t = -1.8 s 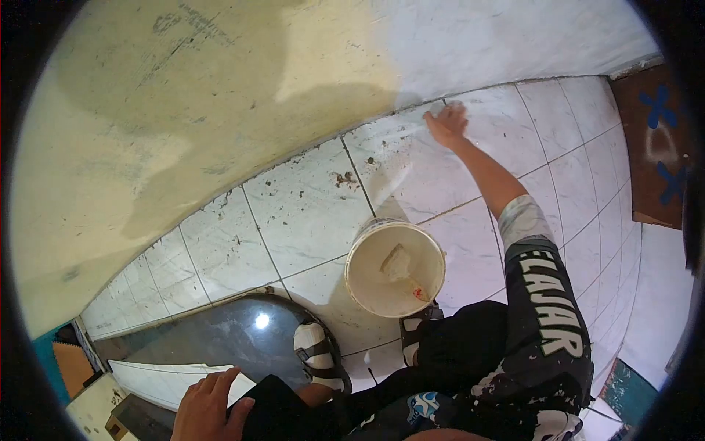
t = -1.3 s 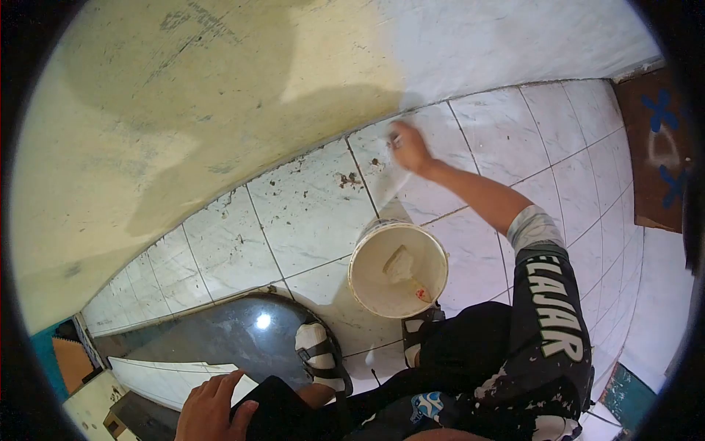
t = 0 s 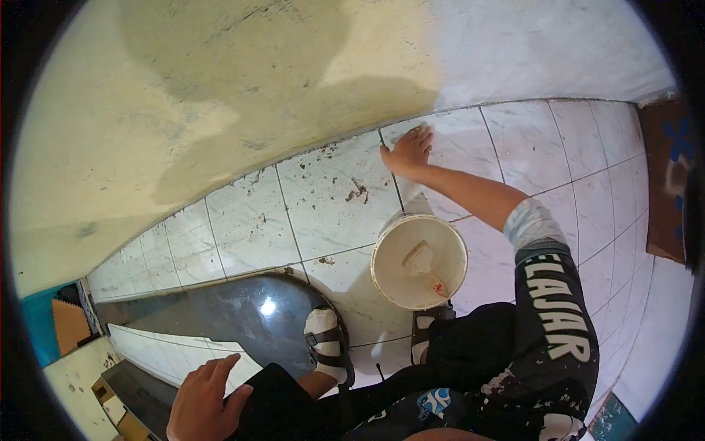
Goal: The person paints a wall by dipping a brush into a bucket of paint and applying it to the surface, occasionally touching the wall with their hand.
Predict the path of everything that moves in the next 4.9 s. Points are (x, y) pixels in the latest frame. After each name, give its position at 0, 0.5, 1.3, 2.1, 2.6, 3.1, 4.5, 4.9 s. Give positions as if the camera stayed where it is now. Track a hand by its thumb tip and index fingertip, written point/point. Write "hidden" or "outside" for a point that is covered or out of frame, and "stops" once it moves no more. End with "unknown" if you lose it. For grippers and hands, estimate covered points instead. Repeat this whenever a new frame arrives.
wide paint-covered brush: (424, 268) (424, 268) (424, 268) (424, 268) (416, 264) (428, 266) (469, 240) (460, 134)
small gray rag: (425, 131) (311, 204) (480, 166) (476, 282) hidden hidden hidden hidden
left hand: (251, 393)/(238, 362) (252, 414)/(239, 389) (303, 399)/(294, 362) (309, 378)/(317, 349) (281, 386)/(286, 354) (283, 381)/(287, 351) (295, 381)/(298, 345) (303, 399)/(302, 362)
right hand: (378, 149)/(409, 124) (314, 213)/(312, 210) (478, 177)/(470, 162) (469, 285)/(470, 272) (430, 278)/(428, 266) (442, 280)/(454, 269) (491, 268)/(483, 281) (469, 155)/(465, 173)

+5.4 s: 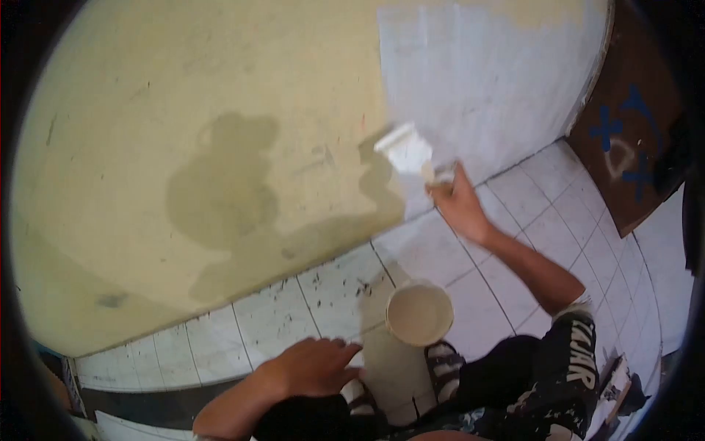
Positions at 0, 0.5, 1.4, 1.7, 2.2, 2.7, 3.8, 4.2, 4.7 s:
wide paint-covered brush: (416, 159) (413, 105) (386, 116) (375, 3) (388, 165) (384, 160) (387, 198) (393, 179) (403, 182)
left hand: (363, 372)/(355, 348) (377, 375)/(371, 352) (372, 371)/(370, 348) (376, 367)/(370, 346) (378, 371)/(371, 349) (374, 366)/(368, 345) (373, 364)/(365, 344) (370, 365)/(364, 345) (364, 352)/(352, 338)
right hand: (429, 186)/(438, 174) (442, 125)/(443, 129) (406, 143)/(411, 118) (399, 29)/(406, 9) (403, 187)/(404, 173) (396, 185)/(398, 168) (396, 219)/(397, 204) (406, 191)/(408, 183) (409, 207)/(410, 187)

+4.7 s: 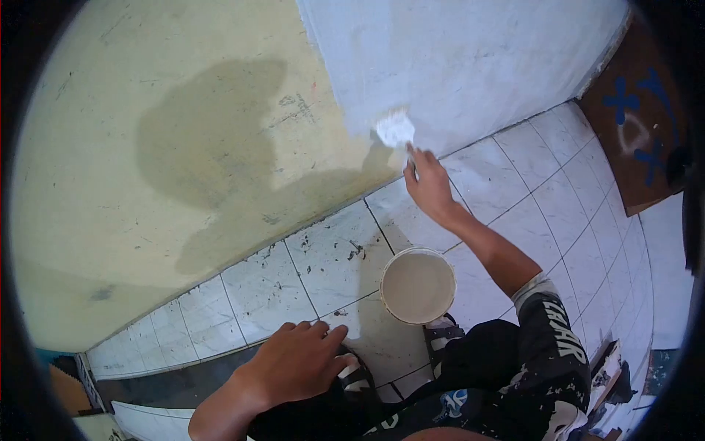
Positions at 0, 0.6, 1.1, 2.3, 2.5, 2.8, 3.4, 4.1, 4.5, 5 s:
wide paint-covered brush: (401, 136) (407, 132) (408, 145) (405, 159) (404, 181) (403, 185) (412, 136) (406, 191) (402, 180) (409, 187)
left hand: (352, 359)/(338, 337) (375, 361)/(359, 337) (359, 355)/(349, 329) (358, 341)/(343, 321) (358, 339)/(344, 320) (355, 339)/(343, 320) (353, 340)/(343, 317) stops
right hand: (409, 165)/(409, 142) (418, 153)/(420, 145) (414, 172)/(414, 153) (411, 184)/(410, 166) (411, 200)/(410, 186) (408, 199)/(409, 190) (418, 166)/(418, 149) (411, 208)/(413, 199) (408, 194)/(409, 188) (415, 204)/(417, 194)

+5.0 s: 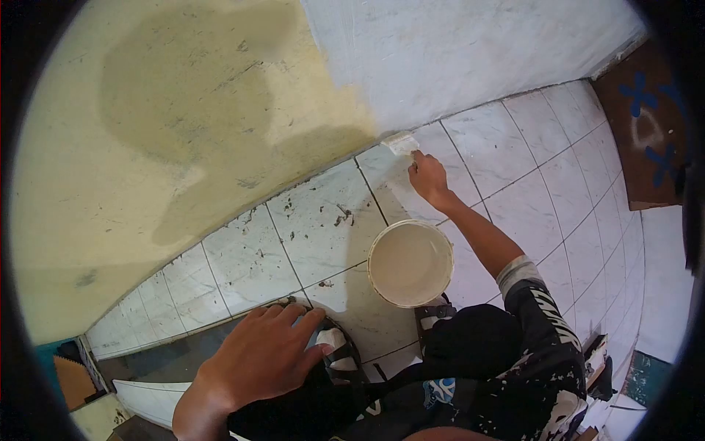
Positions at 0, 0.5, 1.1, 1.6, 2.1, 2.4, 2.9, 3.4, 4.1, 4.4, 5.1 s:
wide paint-covered brush: (407, 148) (406, 137) (401, 143) (402, 143) (403, 150) (401, 150) (412, 143) (421, 138) (433, 130) (397, 154) outside
left hand: (328, 349)/(316, 314) (330, 350)/(318, 315) (328, 349)/(316, 313) (328, 349)/(317, 315) (329, 347)/(316, 313) (331, 347)/(318, 317) (331, 349)/(320, 314) (333, 349)/(321, 313) (332, 348)/(320, 314) (333, 357)/(322, 321) (319, 365)/(310, 331)
right hand: (412, 167)/(415, 157) (411, 159)/(412, 147) (407, 162)/(408, 150) (405, 164)/(408, 151) (408, 167)/(411, 154) (406, 167)/(408, 156) (418, 159)/(419, 149) (426, 154)/(428, 146) (440, 152)/(443, 142) (408, 168)/(408, 162) (494, 12)/outside

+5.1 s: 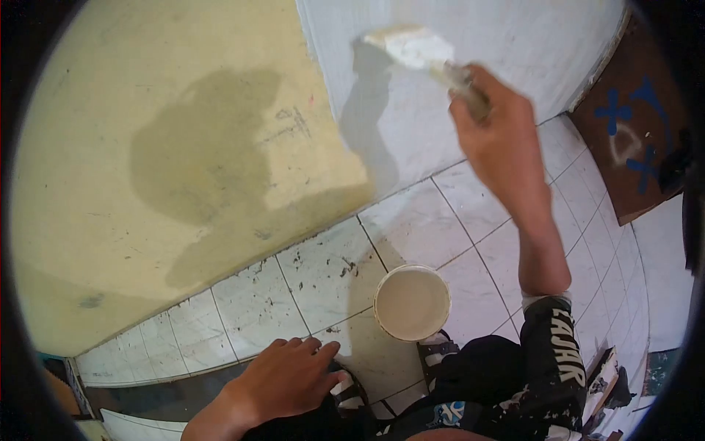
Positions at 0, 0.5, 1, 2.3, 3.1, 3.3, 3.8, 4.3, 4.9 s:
wide paint-covered brush: (432, 60) (380, 135) outside outside outside outside (470, 68) outside (521, 49)
left hand: (340, 376)/(330, 351) (355, 397)/(342, 374) (365, 408)/(356, 375) (367, 406)/(354, 380) (383, 397)/(373, 365) (386, 398)/(372, 364) (392, 392)/(377, 362) (385, 379)/(370, 353) (405, 358)/(382, 339)
right hand: (457, 97)/(459, 77) (393, 176)/(393, 150) (398, 17)/(402, 1) outside unknown

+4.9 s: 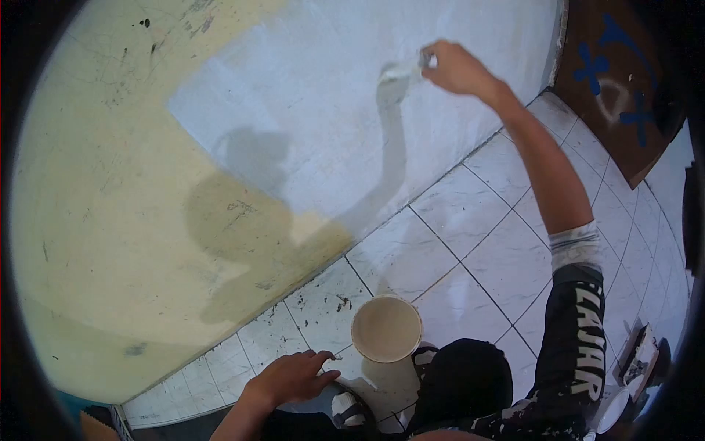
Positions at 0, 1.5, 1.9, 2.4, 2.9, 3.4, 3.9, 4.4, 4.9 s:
wide paint-covered brush: (408, 68) (372, 335) (342, 342) (333, 343) (325, 337) (332, 330) (358, 262) (364, 256) (346, 240)
white paint bucket: (387, 329) (378, 332) (345, 348) (337, 349) (327, 339) stops
left hand: (337, 374)/(328, 359) (349, 344)/(348, 347) (314, 356)/(316, 358) (308, 357)/(307, 360) (296, 352)/(300, 358) (275, 383)/(277, 391) (290, 388)/(289, 393) (293, 389)/(290, 392) (299, 391)/(295, 393)
right hand: (426, 71)/(425, 61) (388, 341)/(382, 334) (352, 353)/(348, 347) (344, 357)/(344, 354) (334, 329)/(342, 332) (344, 317)/(347, 323) (364, 269)/(368, 273) (369, 263)/(373, 266) (352, 251)/(357, 256)

